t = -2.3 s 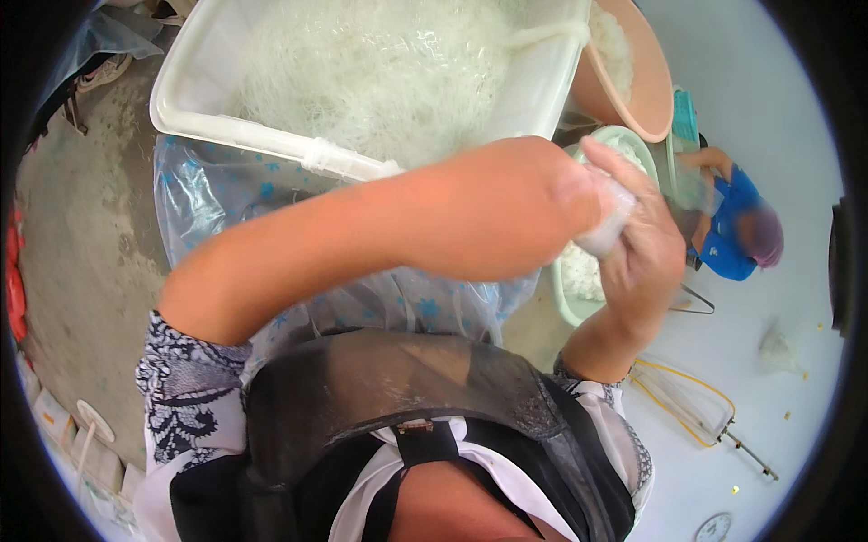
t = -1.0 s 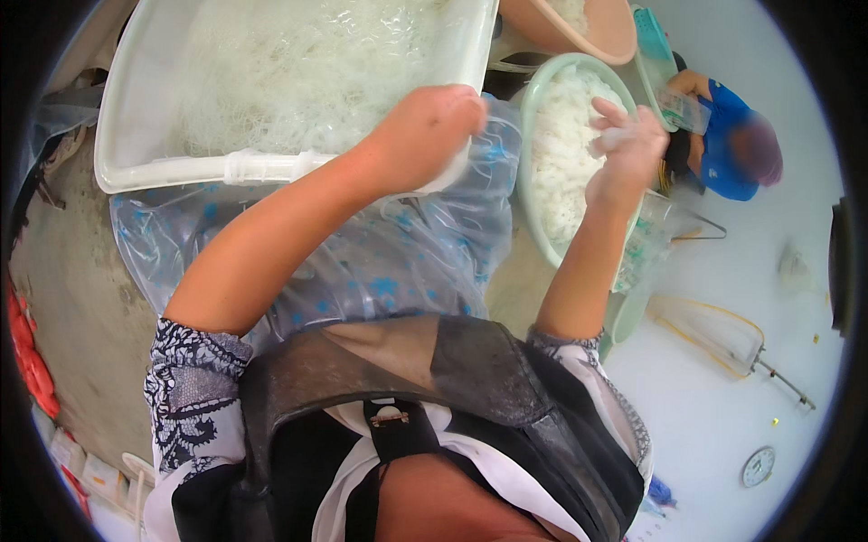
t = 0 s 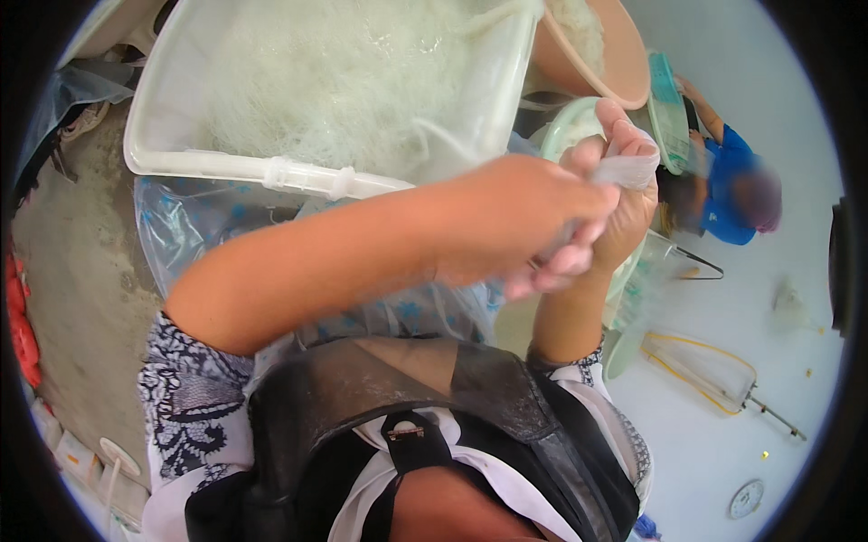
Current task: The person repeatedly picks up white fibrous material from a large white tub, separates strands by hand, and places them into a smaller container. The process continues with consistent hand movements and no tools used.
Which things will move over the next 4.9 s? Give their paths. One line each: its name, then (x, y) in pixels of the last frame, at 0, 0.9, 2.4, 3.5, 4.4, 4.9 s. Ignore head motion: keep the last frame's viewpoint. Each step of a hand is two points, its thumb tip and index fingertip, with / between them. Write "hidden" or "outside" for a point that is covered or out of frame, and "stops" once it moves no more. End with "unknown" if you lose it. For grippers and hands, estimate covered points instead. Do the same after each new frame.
white noodle bundle: (618, 173) (668, 199) hidden hidden hidden hidden
white noodle bundle: hidden hidden (458, 109) (592, 113) (660, 128) (670, 96)
left hand: (616, 184)/(586, 205) (600, 199)/(588, 183) outside/(291, 20) (588, 157)/(559, 207) (596, 126)/(585, 113) (525, 152)/(491, 153)
right hand: (634, 142)/(613, 122) (705, 208)/(671, 205) (506, 128)/(505, 77) (615, 76)/(579, 67) (717, 148)/(657, 120) (697, 102)/(677, 104)

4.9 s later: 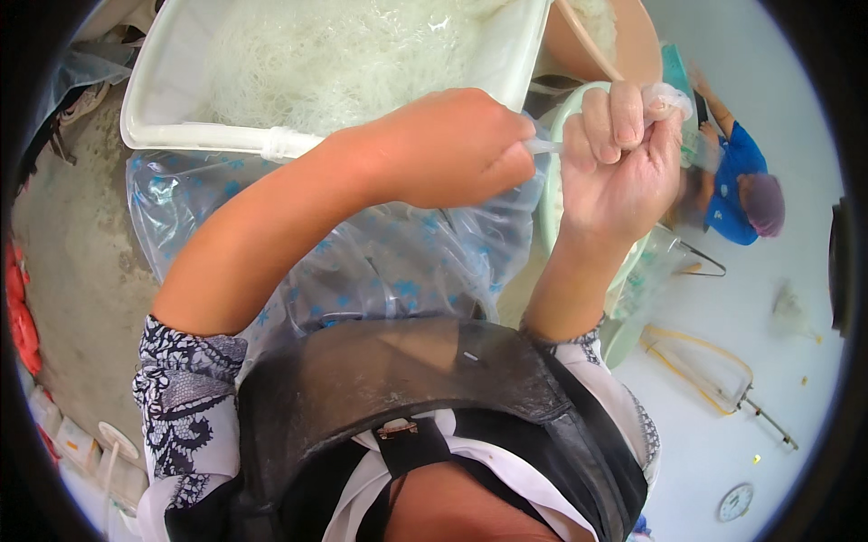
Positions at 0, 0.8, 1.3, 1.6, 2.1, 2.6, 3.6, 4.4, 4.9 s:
white noodle bundle: hidden (557, 113) (577, 123) (558, 163) (667, 159) (656, 126) hidden hidden hidden
white noodle bundle: hidden hidden hidden hidden hidden hidden (432, 112) (422, 97) (414, 84)
left hand: (517, 154)/(486, 153) outside/(463, 3) (581, 155)/(565, 190) (519, 168)/(514, 148) (625, 156)/(612, 143) (511, 164)/(483, 155) (319, 33)/(289, 80) (347, 111)/(351, 145) (338, 58)/(399, 74)
right hand: (683, 111)/(659, 115) (598, 81)/(556, 50) (586, 96)/(564, 83) (525, 160)/(531, 141) (701, 167)/(671, 145) (691, 141)/(661, 125) (463, 68)/(451, 53) (474, 213)/(464, 208) (467, 80)/(427, 49)

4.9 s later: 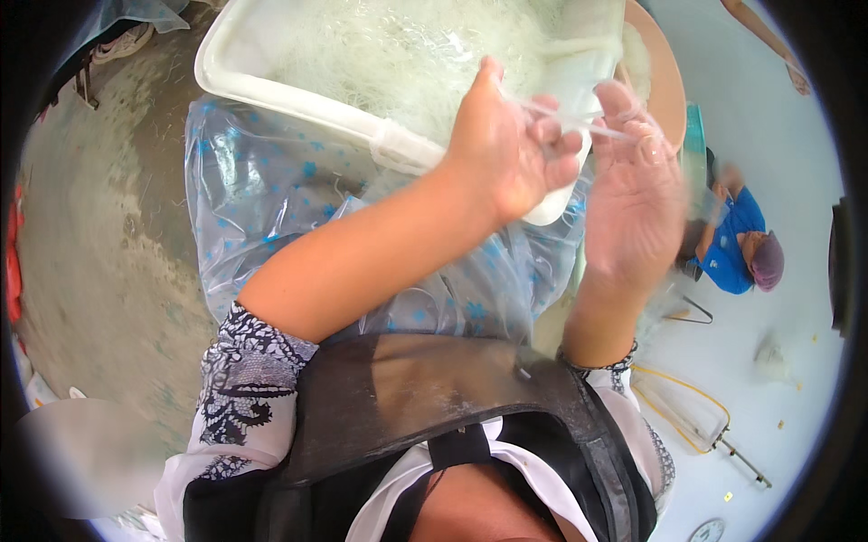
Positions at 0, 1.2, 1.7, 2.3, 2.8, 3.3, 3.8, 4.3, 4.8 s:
white noodle bundle: (586, 126) hidden hidden (689, 211) (703, 198) (725, 206) (727, 231) (719, 223) hidden
left hand: (490, 68)/(549, 106) (615, 23)/(613, 74) (627, 83)/(605, 132) (597, 37)/(590, 59) (701, 229)/(679, 266) (713, 175)/(712, 179) (686, 216)/(655, 221) (610, 189)/(591, 190) (637, 71)/(653, 112)
right hand: (660, 150)/(628, 110) (691, 186)/(694, 165) (596, 169)/(600, 144) (739, 193)/(716, 156) (709, 176)/(694, 159) (704, 209)/(693, 187) (757, 249)/(738, 247) (743, 233)/(722, 213) (706, 215)/(675, 167)

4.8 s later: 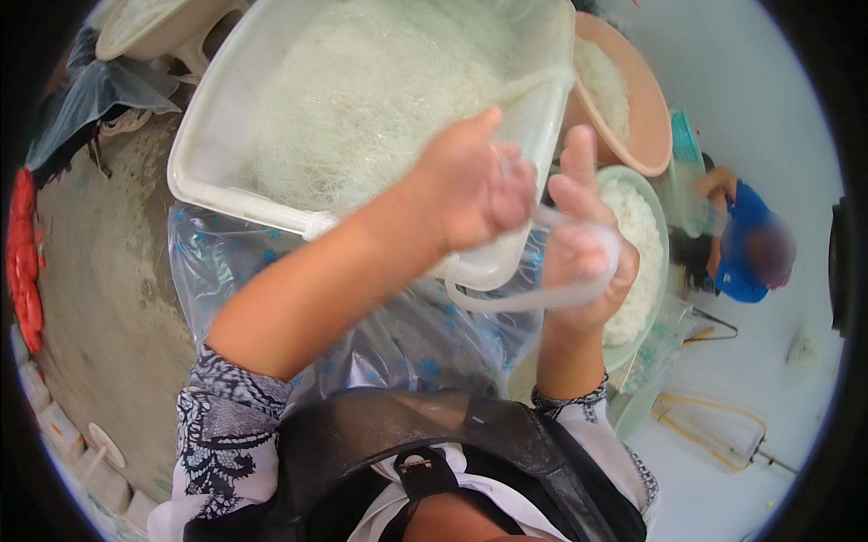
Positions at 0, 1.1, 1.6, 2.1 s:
white noodle bundle: (576, 278) hidden (366, 288) (372, 301)
left hand: (528, 115)/(559, 153) (404, 312)/(387, 307) (356, 266)/(365, 266) (341, 282)/(348, 278)
right hand: (585, 267)/(554, 219) (402, 307)/(403, 285) (386, 288)/(375, 295) (396, 306)/(387, 313)

